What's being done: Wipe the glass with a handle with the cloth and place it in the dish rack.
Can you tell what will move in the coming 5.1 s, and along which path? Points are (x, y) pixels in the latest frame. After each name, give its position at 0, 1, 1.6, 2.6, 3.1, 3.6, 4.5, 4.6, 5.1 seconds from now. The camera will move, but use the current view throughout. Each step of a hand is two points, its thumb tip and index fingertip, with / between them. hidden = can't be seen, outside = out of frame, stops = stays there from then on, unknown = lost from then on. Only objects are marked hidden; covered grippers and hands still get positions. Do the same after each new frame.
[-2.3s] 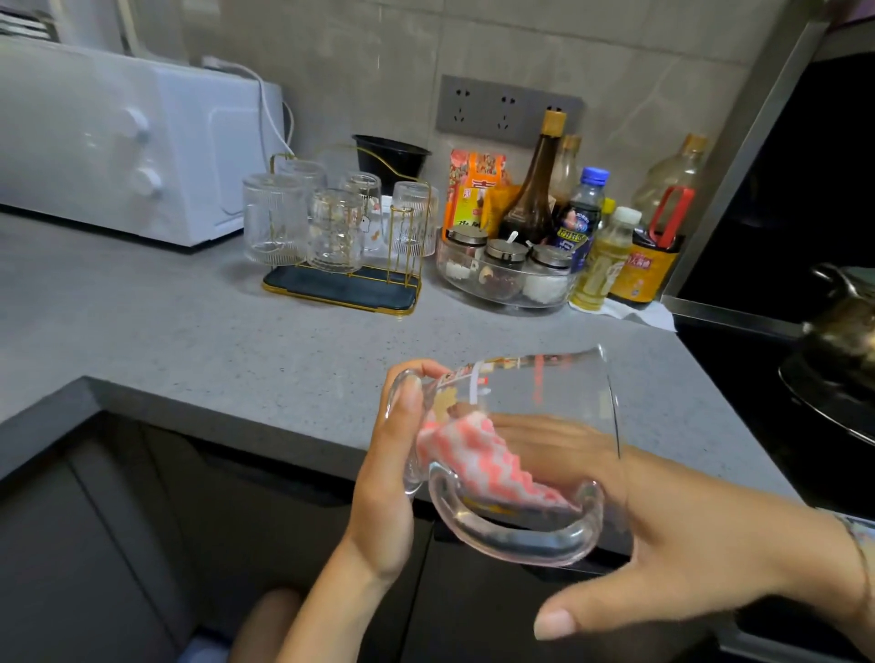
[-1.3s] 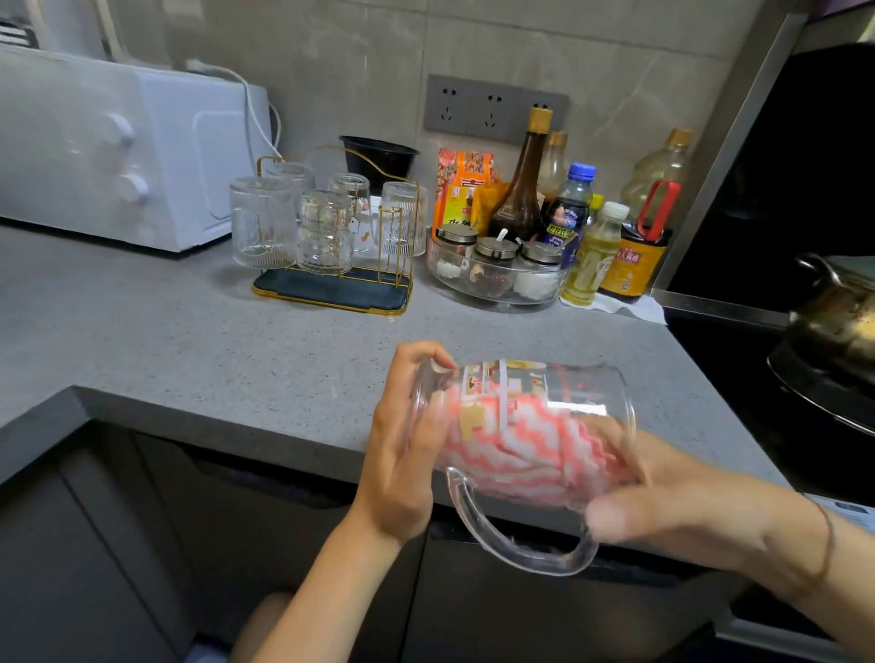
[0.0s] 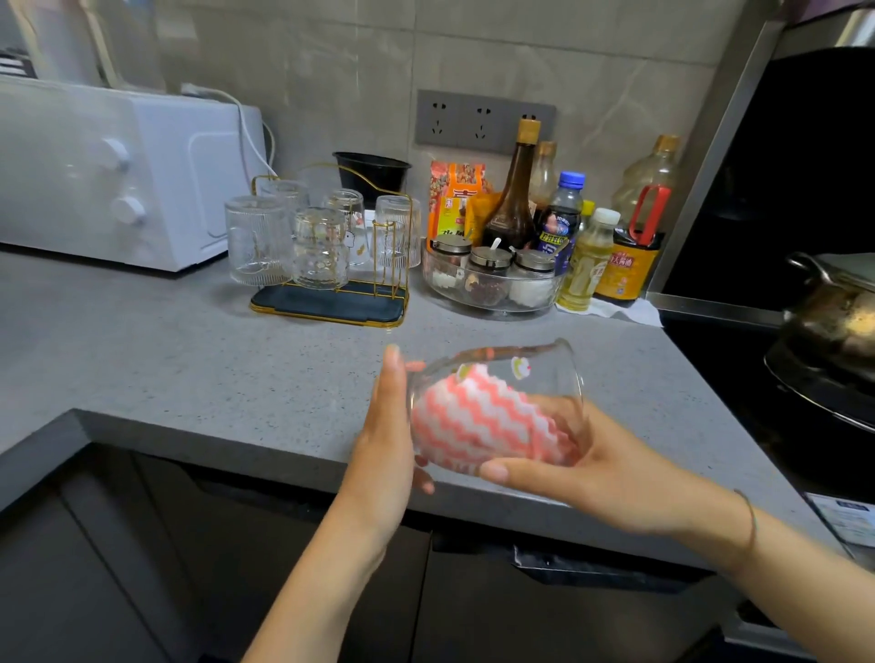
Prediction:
clear glass mug with handle: (495, 414) (500, 409) (515, 426) (507, 427) (512, 417) (511, 428) (522, 434) (519, 424) (513, 398)
pink and white striped cloth: (485, 421) (525, 407) (520, 432) (514, 423) (504, 407) (521, 416) (523, 431) (519, 420) (531, 397)
left hand: (388, 342)/(444, 357) (435, 373)/(444, 334) (457, 393)/(459, 314) (444, 406)/(446, 331) (433, 347)/(461, 374) (461, 407)/(461, 305) (461, 402)/(473, 328) (458, 396)/(459, 307) (430, 340)/(447, 349)
right hand: (483, 469)/(451, 432) (507, 441)/(486, 398) (533, 452)/(482, 417) (597, 434)/(470, 412) (519, 490)/(469, 422) (562, 420)/(483, 402) (559, 442)/(495, 417) (518, 436)/(503, 409) (501, 448)/(503, 408)

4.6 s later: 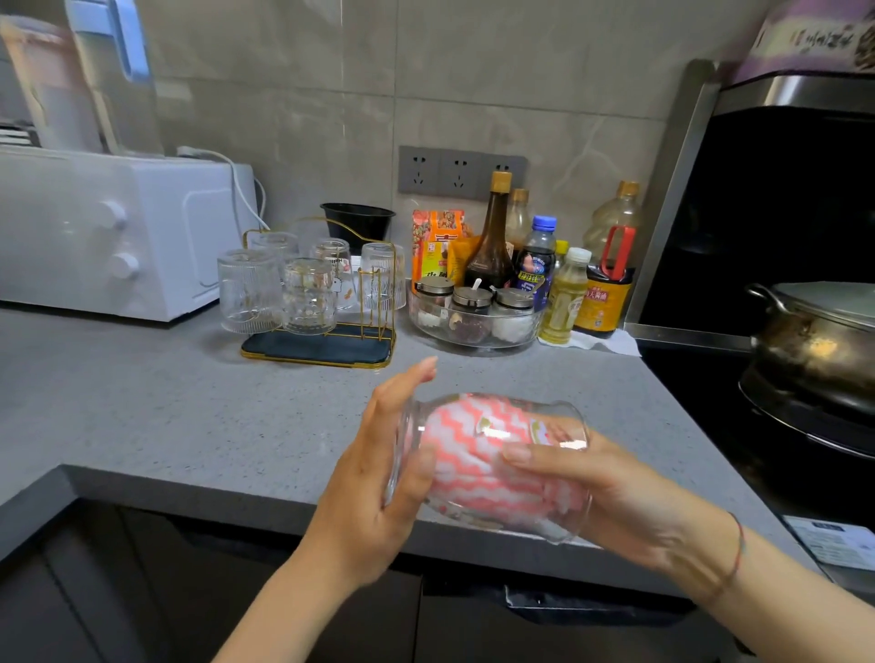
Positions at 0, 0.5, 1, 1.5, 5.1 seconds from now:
clear glass mug with handle: (492, 462) (489, 436) (506, 451) (502, 445) (441, 390)
pink and white striped cloth: (492, 458) (505, 435) (501, 458) (533, 441) (558, 316)
left hand: (434, 439)/(434, 354) (410, 385)/(428, 391) (430, 442)/(447, 365) (432, 442)/(461, 414) (444, 372)/(469, 381)
right hand: (491, 473)/(478, 448) (479, 486)/(479, 447) (546, 475)/(466, 432) (522, 503)/(500, 459) (570, 318)/(551, 270)

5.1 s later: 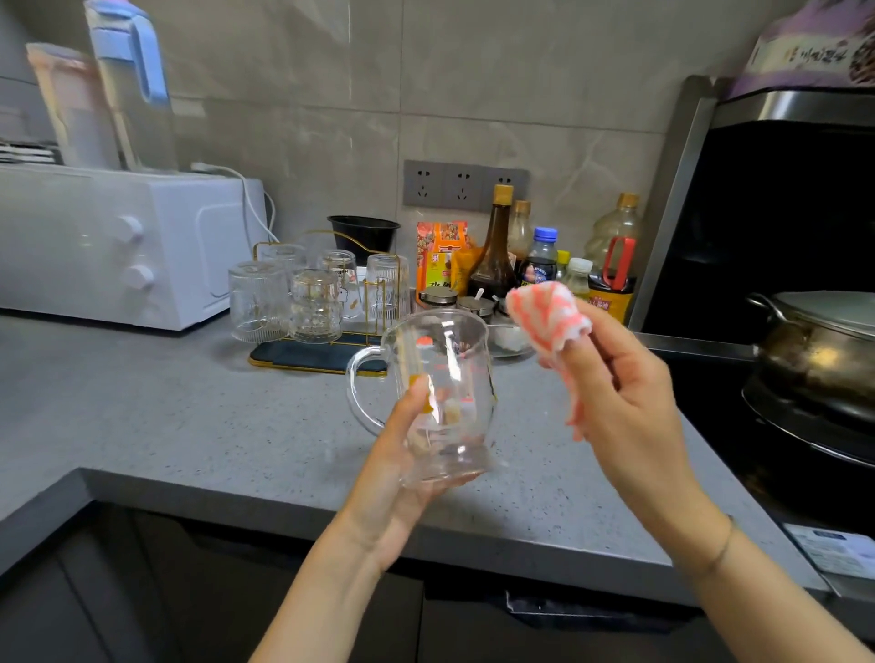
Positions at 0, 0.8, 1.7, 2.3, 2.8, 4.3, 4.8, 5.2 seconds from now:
clear glass mug with handle: (440, 396) (453, 492) (462, 408) (471, 368) (479, 377) (467, 379) (470, 386) (468, 371)
pink and white striped cloth: (551, 325) (493, 427) (510, 368) (538, 334) (544, 341) (522, 331) (512, 337) (532, 311)
left hand: (442, 378)/(469, 388) (443, 493)/(483, 463) (418, 410)/(476, 419) (463, 390)/(433, 384) (505, 409)/(462, 373) (407, 354)/(470, 383) (439, 368)/(508, 392) (537, 412)/(429, 350)
right hand: (562, 327)/(544, 281) (456, 401)/(464, 436) (488, 327)/(496, 381) (525, 291)/(517, 344) (532, 302)/(514, 342) (505, 303)/(498, 330) (510, 322)/(509, 344) (538, 283)/(507, 309)

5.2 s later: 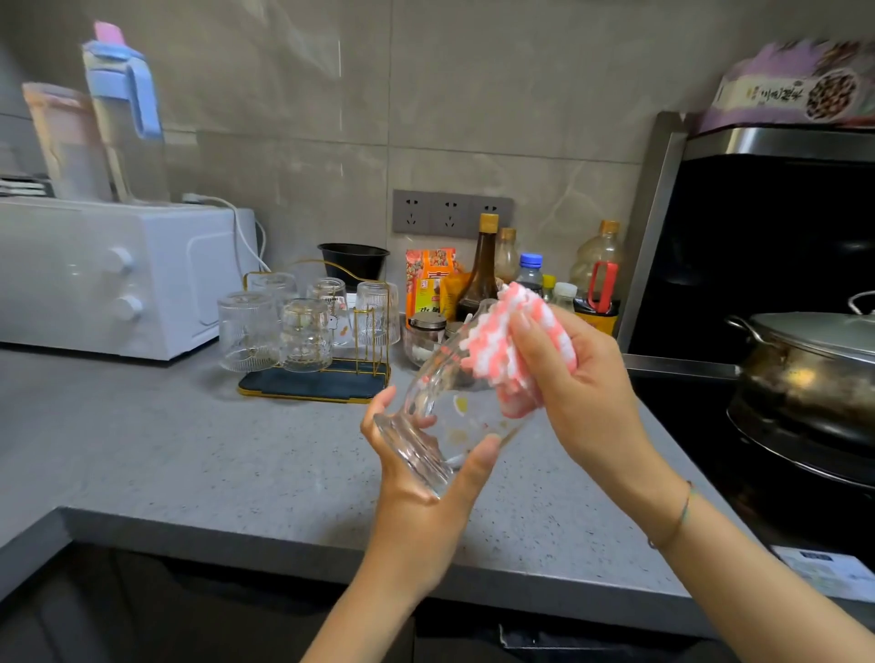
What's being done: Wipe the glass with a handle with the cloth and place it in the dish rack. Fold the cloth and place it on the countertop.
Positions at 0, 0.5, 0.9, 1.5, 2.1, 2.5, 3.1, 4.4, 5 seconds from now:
clear glass mug with handle: (455, 403) (458, 402) (431, 410) (393, 421) (409, 422) (419, 397) (398, 356) (360, 346) (363, 345)
pink and white striped cloth: (515, 344) (506, 350) (477, 358) (527, 404) (497, 456) stops
left hand: (522, 444)/(417, 382) (491, 438)/(438, 382) (434, 413)/(438, 390) (376, 409)/(384, 418) (397, 409)/(409, 415) (411, 389)/(421, 400) (310, 326)/(302, 284) (320, 342)/(300, 305) (316, 334)/(299, 303)
right hand: (519, 319)/(491, 343) (504, 320)/(485, 354) (477, 336)/(472, 373) (524, 376)/(517, 406) (410, 486)/(436, 452) (391, 469)/(439, 435) (414, 309)/(428, 330) (378, 299)/(378, 314) (423, 340)/(423, 347)

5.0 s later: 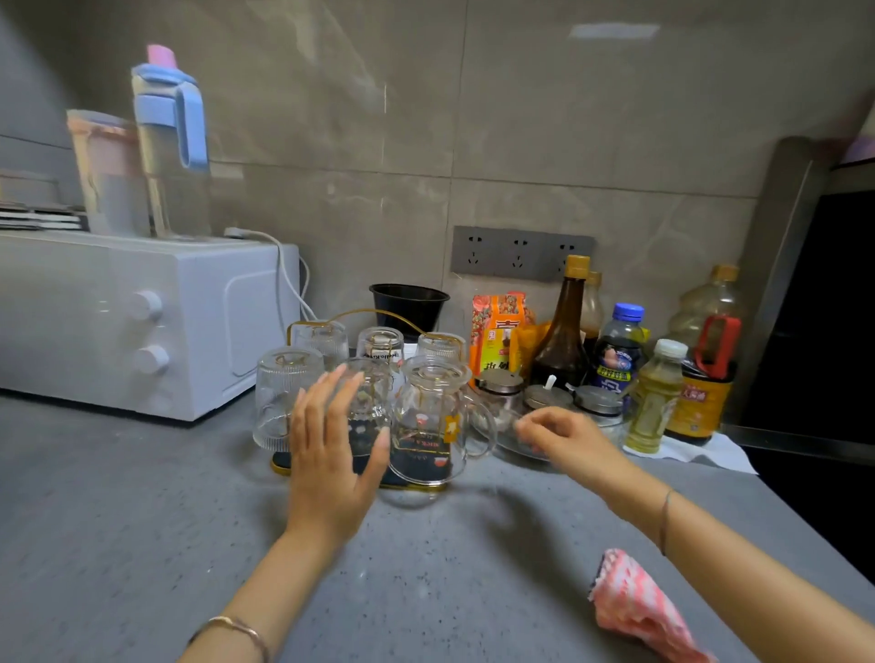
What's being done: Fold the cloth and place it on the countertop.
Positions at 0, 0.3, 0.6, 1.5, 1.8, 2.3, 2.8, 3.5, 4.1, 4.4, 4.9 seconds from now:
pink and white striped cloth: (643, 608) (643, 608) (654, 621) outside outside outside outside (437, 626) (224, 528) (224, 574) (474, 640)
left hand: (383, 420)/(359, 372) (493, 472)/(486, 435) (652, 609)/(633, 567) (792, 538)/(794, 557) (780, 489)/(770, 504) (715, 606)/(684, 558) (620, 602)/(596, 541) (451, 607)/(442, 539) (221, 509)/(232, 465) (201, 575)/(231, 498) (482, 622)/(469, 547)
right hand: (514, 421)/(511, 429) (611, 567)/(627, 565) (660, 615)/(678, 635) (811, 508)/(779, 526) (793, 537)/(787, 515) outside (717, 601)/(695, 559) (457, 620)/(458, 556) (221, 520)/(250, 478) (219, 580)/(257, 519) outside/(495, 564)

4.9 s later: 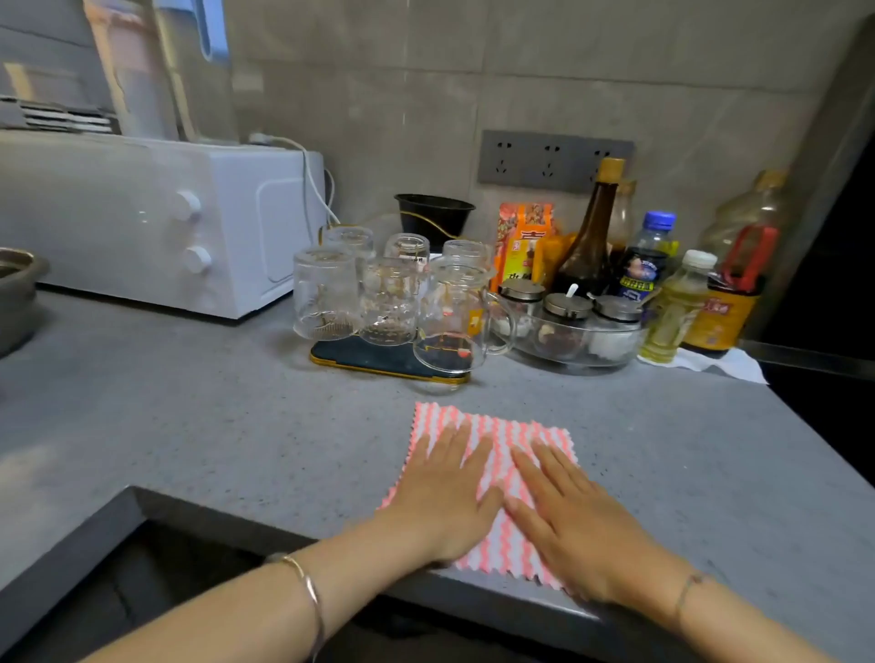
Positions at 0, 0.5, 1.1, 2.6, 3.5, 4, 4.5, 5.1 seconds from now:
pink and white striped cloth: (488, 489) (584, 421) (675, 569) (682, 551) (662, 511) (691, 474) (674, 339) (652, 520)
left hand: (495, 477)/(486, 424) (601, 410)/(586, 378) (760, 613)/(649, 499) (605, 536)/(601, 543) (555, 442)/(572, 483) (631, 425)/(642, 424) (669, 292)/(673, 299) (636, 492)/(614, 519)
right hand: (519, 503)/(509, 435) (611, 422)/(611, 390) (741, 616)/(713, 525) (808, 603)/(800, 578) (543, 531)/(546, 501) (714, 392)/(704, 395) (766, 284)/(738, 284) (701, 491)/(692, 498)

